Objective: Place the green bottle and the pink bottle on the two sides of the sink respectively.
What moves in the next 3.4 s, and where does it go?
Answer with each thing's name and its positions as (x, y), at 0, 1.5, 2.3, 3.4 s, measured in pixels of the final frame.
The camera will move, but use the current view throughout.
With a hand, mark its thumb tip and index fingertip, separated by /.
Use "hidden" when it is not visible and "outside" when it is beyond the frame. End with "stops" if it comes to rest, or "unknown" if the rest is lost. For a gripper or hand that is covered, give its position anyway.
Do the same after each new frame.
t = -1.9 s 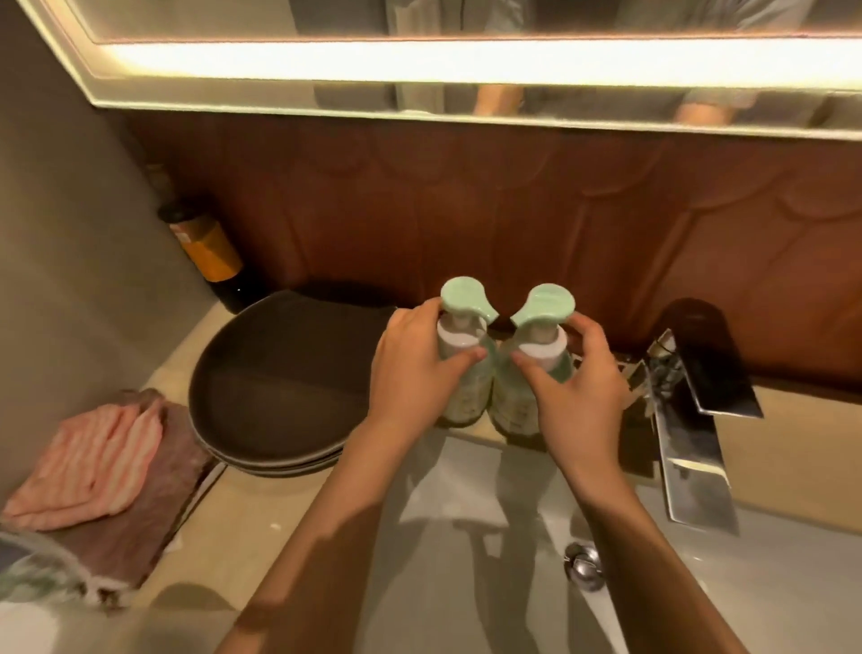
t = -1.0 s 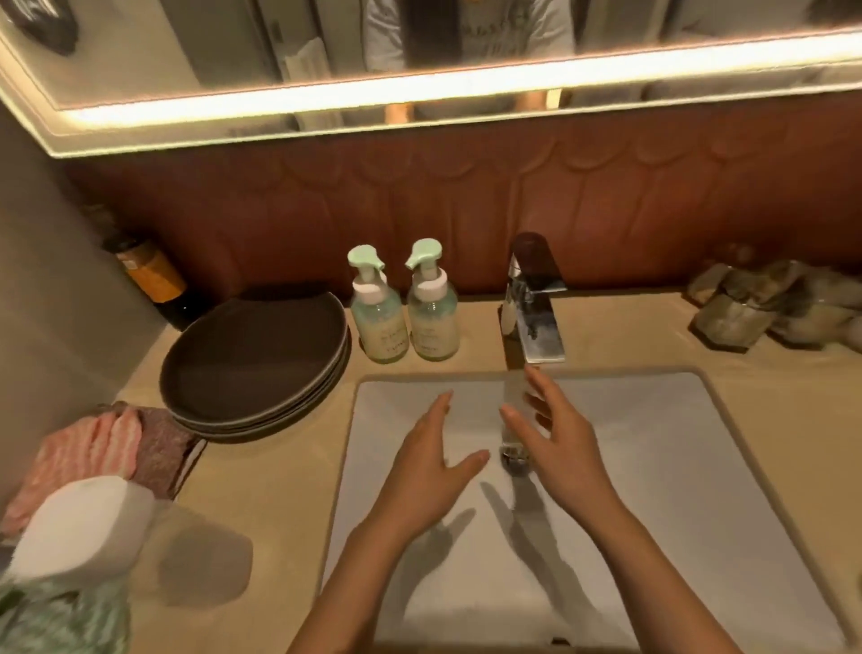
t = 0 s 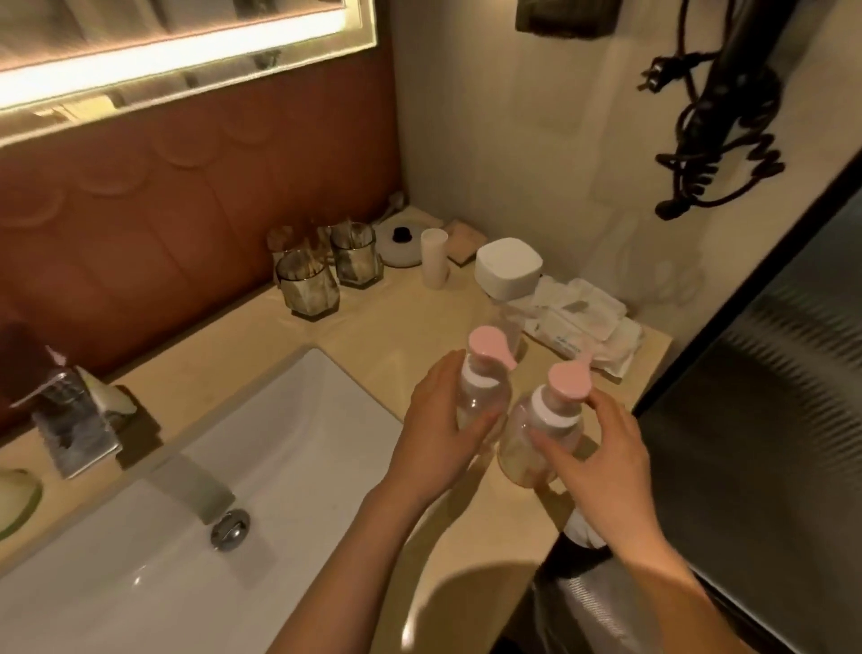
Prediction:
pink pump bottle: (483, 390) (179, 330) (185, 338) (185, 338)
pink pump bottle: (543, 432) (234, 309) stops
left hand: (503, 403)/(487, 348) (179, 300)/(144, 286) (174, 631)/(135, 611) outside
right hand: (529, 432)/(567, 382) (199, 300)/(221, 264) (146, 536)/(152, 476) outside

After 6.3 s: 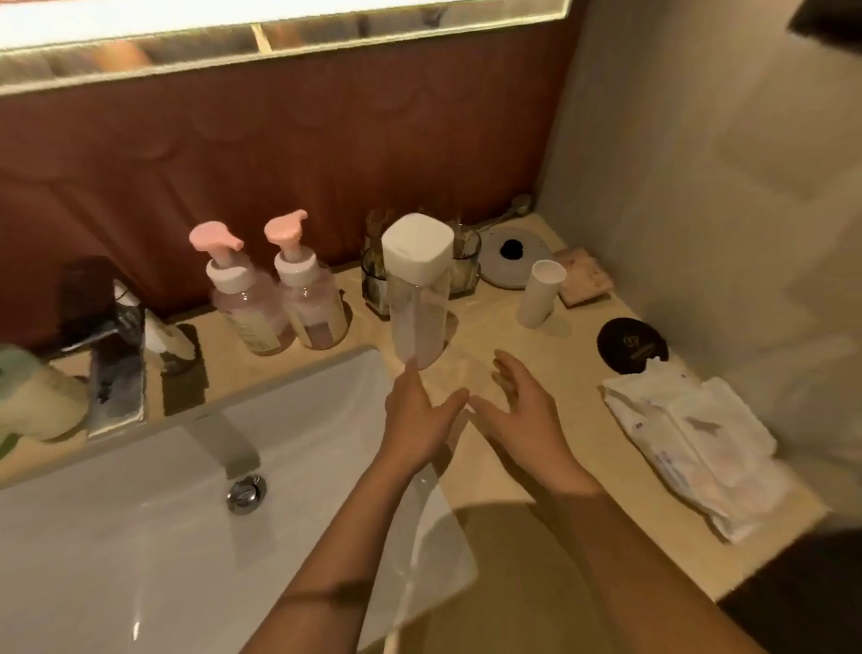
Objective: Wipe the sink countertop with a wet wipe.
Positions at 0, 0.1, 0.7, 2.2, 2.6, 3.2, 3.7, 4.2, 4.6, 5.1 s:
white wet wipe pack with flip lid: (700, 442) (700, 442) (718, 434) (704, 465) (700, 466) (698, 469) (704, 440) stops
white wet wipe: hidden hidden hidden hidden hidden (731, 449) (740, 476) (620, 550) (582, 515) (511, 446)
left hand: (471, 383)/(431, 350) (502, 423)/(462, 378) (731, 473)/(721, 427) (710, 482)/(689, 416) (710, 481)/(686, 416) (705, 484)/(686, 419) (705, 481)/(707, 439) (601, 525)/(601, 541) (527, 540)/(533, 528) (434, 576)/(437, 556)

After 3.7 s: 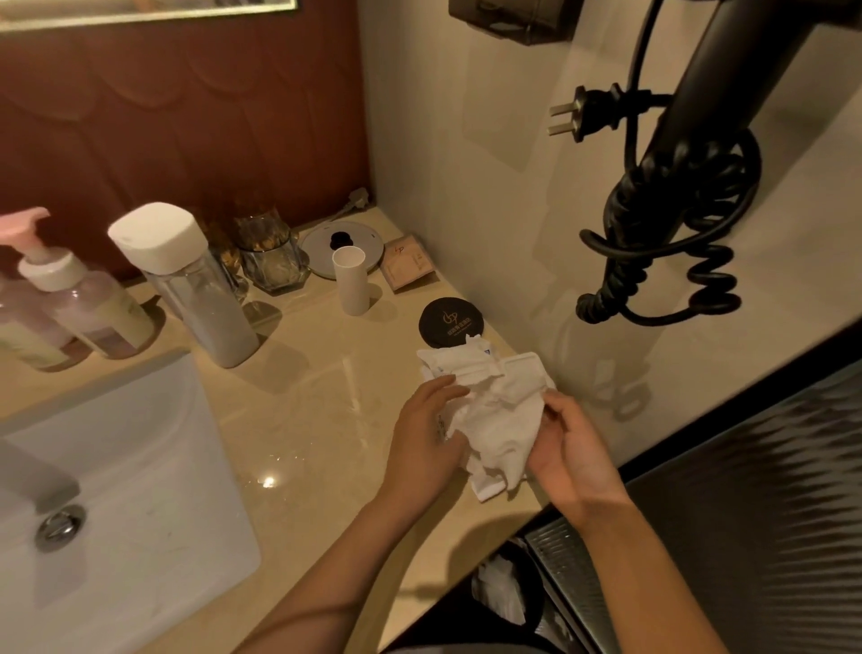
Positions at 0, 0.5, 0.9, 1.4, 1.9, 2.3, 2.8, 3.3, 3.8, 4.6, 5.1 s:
white wet wipe: (498, 425) (382, 511) (357, 485) (315, 430) (274, 414) (269, 460) (354, 381) (308, 441) (270, 388) (383, 414) (305, 383)
left hand: (466, 433)/(475, 395) (366, 490)/(368, 506) (284, 517)/(299, 505) (168, 570)/(179, 549) (170, 593)/(179, 570) (182, 582)/(193, 560) (196, 538)/(208, 519) (203, 520)/(216, 502) (188, 533)/(200, 514) (202, 536)/(212, 517) (193, 561)/(206, 540)
right hand: (534, 390)/(505, 383) (374, 476)/(372, 470) (359, 465)/(344, 465) (344, 477)/(312, 456) (295, 428)/(247, 415) (318, 509)/(265, 492) (364, 396)/(326, 383) (364, 486)/(305, 473) (290, 403)/(238, 395) (405, 437)/(353, 412) (317, 417)/(285, 394)

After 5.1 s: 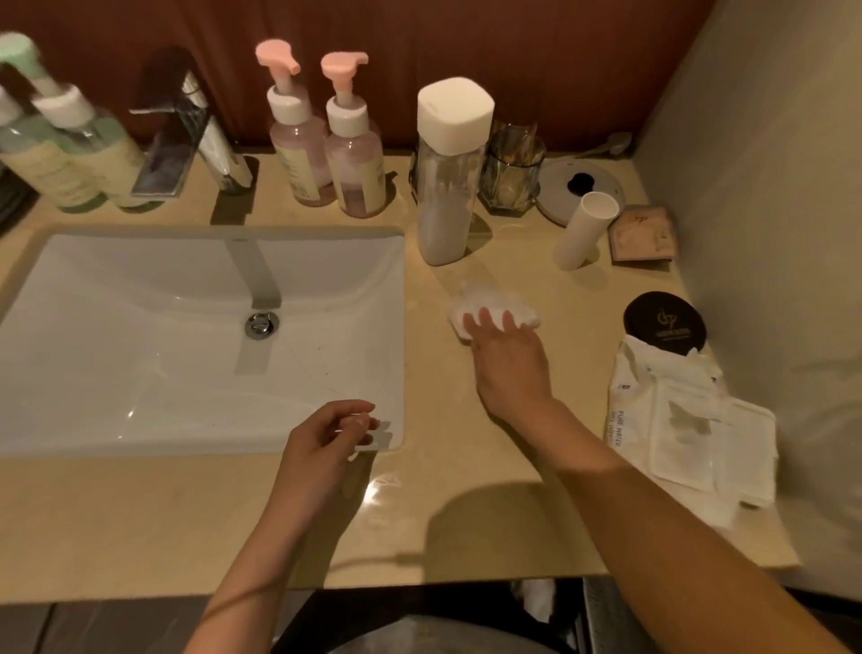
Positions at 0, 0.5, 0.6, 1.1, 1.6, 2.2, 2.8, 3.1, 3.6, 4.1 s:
white wet wipe: (490, 313) (523, 508) (541, 476) (469, 411) (503, 532) (384, 468) (431, 465) (316, 494) (306, 537) (80, 555)
left hand: (363, 415)/(376, 405) (394, 425)/(402, 421) (404, 439)/(379, 477) (339, 427)/(334, 464) (323, 435)/(350, 451) (320, 439)/(349, 455) (110, 498)/(134, 465) (50, 455)/(89, 426) outside/(23, 406) outside
right hand: (486, 349)/(467, 313) (534, 581)/(499, 516) (540, 564)/(513, 476) (449, 470)/(439, 421) (497, 636)/(478, 558) (391, 558)/(363, 498) (428, 513)/(408, 477) (329, 572)/(294, 522) (326, 574)/(298, 549) (125, 582)/(94, 573)

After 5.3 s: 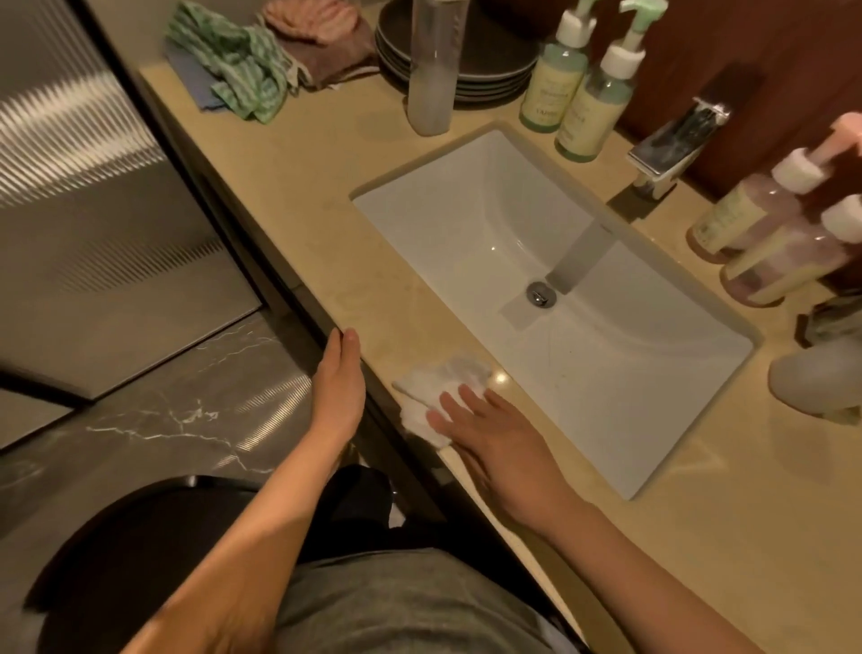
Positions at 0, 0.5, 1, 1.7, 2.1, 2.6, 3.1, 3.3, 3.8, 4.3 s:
white wet wipe: (439, 396) (413, 408) (439, 386) (353, 261) (335, 255) (363, 295) (340, 253) (319, 263) (432, 351) (354, 255)
left hand: (348, 330)/(339, 321) (334, 311)/(340, 309) (310, 310)/(330, 309) (279, 269)/(288, 267) (249, 257)/(257, 253) (275, 259)/(281, 257) (261, 284)/(269, 279) (259, 303)/(269, 296) (314, 282)/(295, 269) (299, 283)/(298, 274)
right hand: (459, 443)/(433, 418) (443, 461)/(407, 431) (468, 420)/(444, 400) (342, 299)/(346, 282) (332, 266)/(351, 247) (367, 328)/(354, 307) (370, 301)/(351, 282) (346, 308)/(332, 294) (456, 374)/(440, 365) (371, 262)/(375, 270)

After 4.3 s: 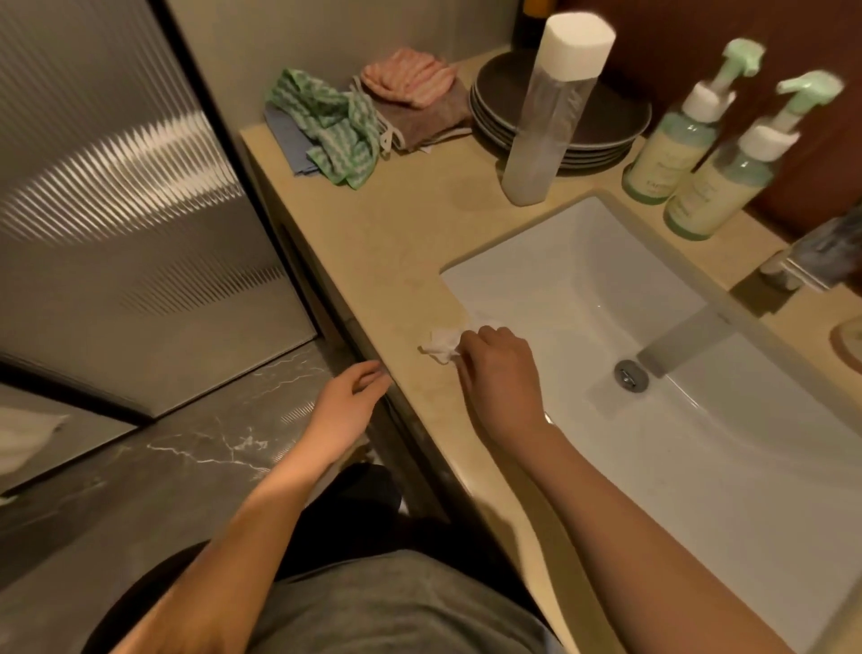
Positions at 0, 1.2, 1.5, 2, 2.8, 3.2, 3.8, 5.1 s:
white wet wipe: (446, 345) (377, 311) (374, 329) (339, 280) (340, 314) (273, 202) (316, 241) (452, 185)
left hand: (386, 372)/(382, 356) (308, 252)/(316, 254) (293, 255)/(304, 255) (306, 272)/(309, 269) (291, 208)/(281, 209) (254, 171)/(262, 174) (351, 158)/(371, 149) (366, 137)/(380, 151)
right hand: (463, 353)/(469, 364) (385, 316)/(390, 328) (381, 325)/(388, 338) (347, 281)/(355, 293) (349, 312)/(353, 320) (285, 209)/(290, 210) (316, 245)/(318, 258) (454, 193)/(461, 199)

